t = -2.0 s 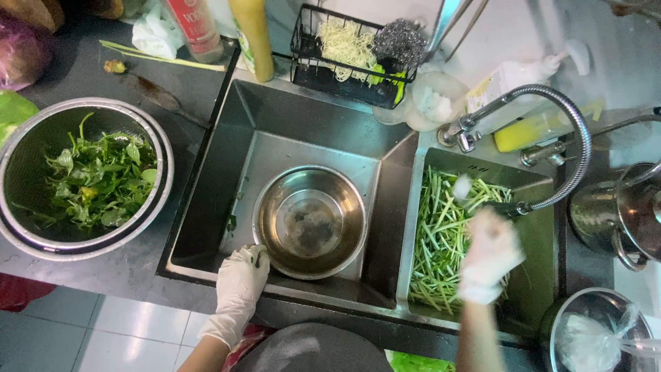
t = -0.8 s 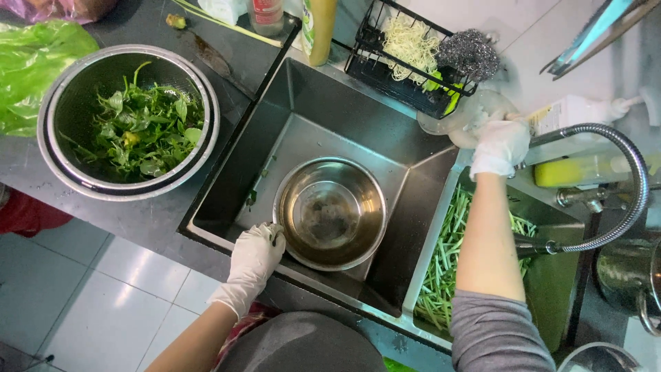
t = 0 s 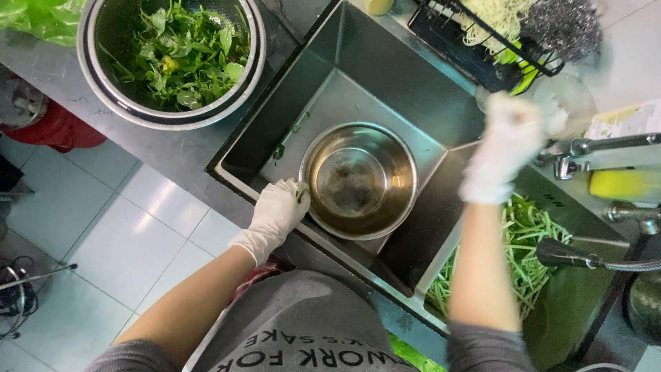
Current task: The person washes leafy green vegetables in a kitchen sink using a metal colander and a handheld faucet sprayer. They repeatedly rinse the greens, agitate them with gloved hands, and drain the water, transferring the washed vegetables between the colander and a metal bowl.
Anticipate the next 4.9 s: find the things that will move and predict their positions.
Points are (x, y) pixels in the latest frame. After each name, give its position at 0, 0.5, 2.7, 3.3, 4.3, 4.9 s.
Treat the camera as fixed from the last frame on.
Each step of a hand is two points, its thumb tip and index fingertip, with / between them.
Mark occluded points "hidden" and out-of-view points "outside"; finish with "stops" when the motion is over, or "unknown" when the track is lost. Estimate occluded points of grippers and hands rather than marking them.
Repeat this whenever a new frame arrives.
small perforated steel colander: (171, 46) (171, 46) (171, 46) (171, 46) (193, 51) (185, 16)
bunch of leafy greens: (184, 57) (184, 57) (184, 57) (184, 57) (184, 58) (170, 28)
chrome faucet sprayer with flexible hose: (560, 254) (562, 254) (475, 226) (448, 193) hidden (449, 194)
left hand: (305, 193)/(297, 196) (306, 197)/(301, 196) (308, 192)/(302, 198) (235, 160)/(241, 151) (103, 34)/(102, 39) outside/(43, 18)
right hand: (499, 100)/(498, 106) (624, 248)/(640, 252) (520, 182)/(533, 171) (514, 195)/(504, 170) (379, 135)/(378, 126) (274, 156)/(309, 109)

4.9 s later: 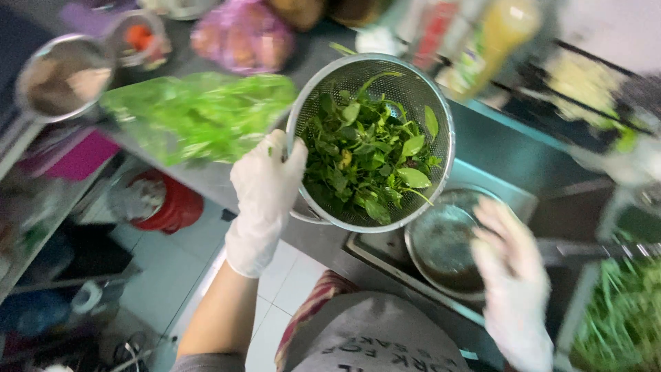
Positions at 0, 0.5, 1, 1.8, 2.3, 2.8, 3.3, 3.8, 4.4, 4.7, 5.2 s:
small perforated steel colander: (370, 143) (511, 231) (474, 201) (515, 223) (474, 211) (511, 240) (491, 213) (492, 248) (507, 229) (493, 216) (497, 144)
bunch of leafy greens: (367, 155) (484, 231) (486, 235) (484, 253) (478, 261) stops
chrome faucet sprayer with flexible hose: (563, 251) (563, 251) (563, 251) (563, 251) (563, 251) (563, 251) (563, 251) (586, 226) (581, 250) (602, 258) (602, 258)
left hand: (297, 145)/(284, 162) (457, 204)/(450, 214) (456, 192)/(451, 193) (479, 212)/(473, 219) (443, 206)/(436, 211) (472, 229)/(466, 235) (453, 212)/(444, 219) (450, 229)/(440, 227) (461, 220)/(452, 218) (460, 229)/(460, 235) (410, 245)/(405, 236)
right hand: (472, 243)/(494, 203) (475, 247)/(478, 191) (509, 242)/(519, 226) (442, 246)/(444, 229) (507, 259)/(514, 251) (471, 256)/(485, 243) (499, 258)/(506, 254) (567, 208)/(586, 204) (555, 237)/(579, 233) (536, 243)/(501, 240) (542, 199)/(529, 188)

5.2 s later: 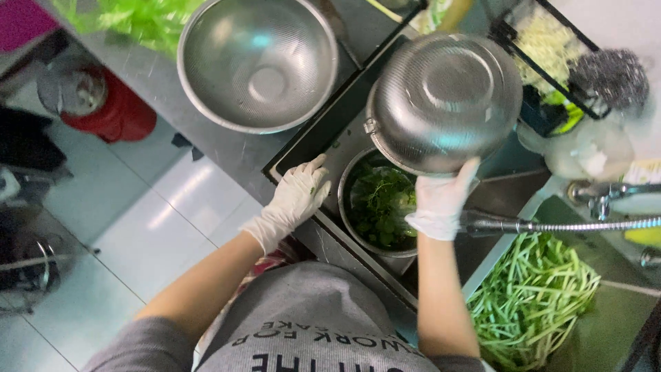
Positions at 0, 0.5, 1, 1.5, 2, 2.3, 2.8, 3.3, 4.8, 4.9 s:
small perforated steel colander: (444, 103) (445, 123) (400, 146) (403, 129) (443, 166) (446, 171) (406, 152) (349, 161) (322, 168) (320, 173)
left hand: (328, 186)/(325, 175) (326, 189)/(322, 181) (351, 182)/(341, 127) (324, 166)/(328, 174) (348, 188)/(342, 154) (353, 192)/(347, 158) (327, 183)/(320, 148) (289, 197)/(276, 182) (307, 194)/(305, 196) (311, 196)/(308, 197)
right hand: (468, 165)/(461, 155) (463, 182)/(456, 174) (442, 158)/(436, 151) (404, 244)/(396, 234) (368, 161)/(376, 150) (374, 151)/(377, 151) (422, 167)/(421, 167) (471, 125)/(469, 141) (567, 181)/(569, 176) (600, 164)/(599, 158)

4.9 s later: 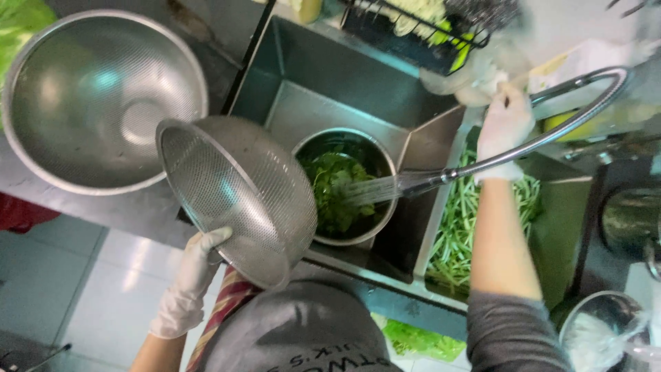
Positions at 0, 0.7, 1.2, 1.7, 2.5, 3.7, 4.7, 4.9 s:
small perforated steel colander: (238, 199) (262, 193) (270, 187) (271, 192) (266, 189) (255, 195) (259, 197) (258, 201)
bunch of leafy greens: (339, 193) (339, 193) (339, 193) (339, 193) (339, 193) (339, 193) (339, 174) (343, 175)
translucent plastic lid with green sticker: (439, 81) (439, 81) (439, 81) (439, 81) (450, 86) (498, 76) stops
left hand: (236, 228)/(236, 228) (241, 222)/(252, 223) (248, 219)/(251, 220) (250, 220)/(252, 226) (243, 222)/(247, 220) (239, 224)/(244, 222) (240, 226)/(242, 226) (239, 228)/(240, 228)
right hand: (500, 89)/(499, 83) (502, 90)/(496, 84) (409, 164)/(408, 159) (395, 173)/(369, 175) (462, 86)/(452, 95) (413, 186)/(404, 176) (326, 203)/(348, 174) (326, 221)/(337, 198)

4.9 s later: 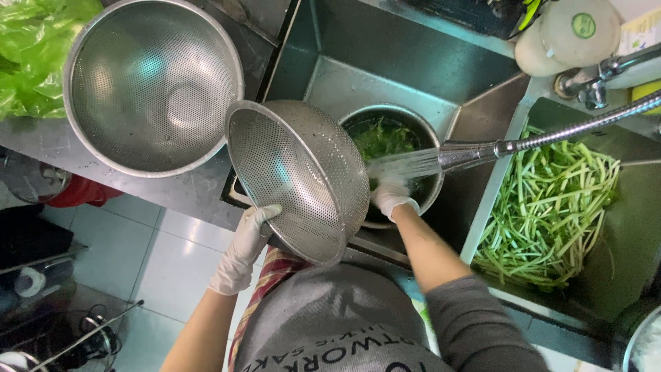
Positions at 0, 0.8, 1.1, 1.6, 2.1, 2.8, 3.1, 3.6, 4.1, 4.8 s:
small perforated steel colander: (297, 181) (297, 180) (297, 178) (294, 176) (289, 194) (295, 190) (292, 189) (298, 192) (295, 187) (292, 188)
bunch of leafy greens: (384, 153) (391, 167) (391, 167) (391, 167) (391, 167) (389, 158) (382, 162) (386, 163) (384, 170) (379, 167)
chrome faucet sprayer with flexible hose: (466, 155) (466, 155) (463, 135) stops
right hand: (365, 201)/(378, 177) (416, 183)/(424, 176) (444, 142)/(461, 133) (494, 137)/(500, 127) (592, 87)/(590, 88) (365, 187)/(374, 161) (385, 164)/(391, 154) (375, 189)/(375, 174) (358, 149)/(399, 124) (372, 158)/(387, 154)

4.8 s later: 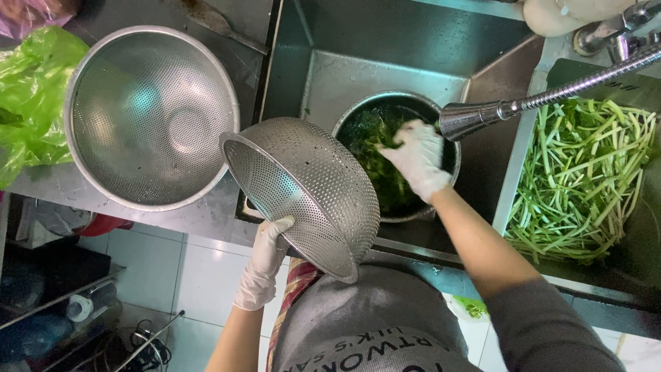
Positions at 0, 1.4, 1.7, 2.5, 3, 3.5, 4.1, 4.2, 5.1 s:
small perforated steel colander: (301, 196) (301, 188) (292, 183) (301, 187) (307, 187) (332, 123) (348, 134) (341, 146) (359, 132)
bunch of leafy greens: (387, 160) (385, 150) (382, 155) (389, 156) (406, 155) (410, 166) (344, 139) (337, 152) (348, 150)
left hand: (292, 219)/(296, 211) (292, 213)/(295, 210) (289, 215)/(291, 209) (292, 215)/(295, 210) (293, 214)/(297, 210) (286, 185)/(254, 151) (312, 180)/(301, 169) (309, 187)/(296, 175) (316, 184)/(310, 176)
right hand: (379, 152)/(394, 146) (387, 149)/(381, 141) (384, 144)/(381, 133) (374, 117)/(391, 109) (372, 170)/(387, 155) (424, 155)/(437, 163) (337, 177)/(358, 130) (344, 182)/(357, 131) (342, 178)/(332, 126)

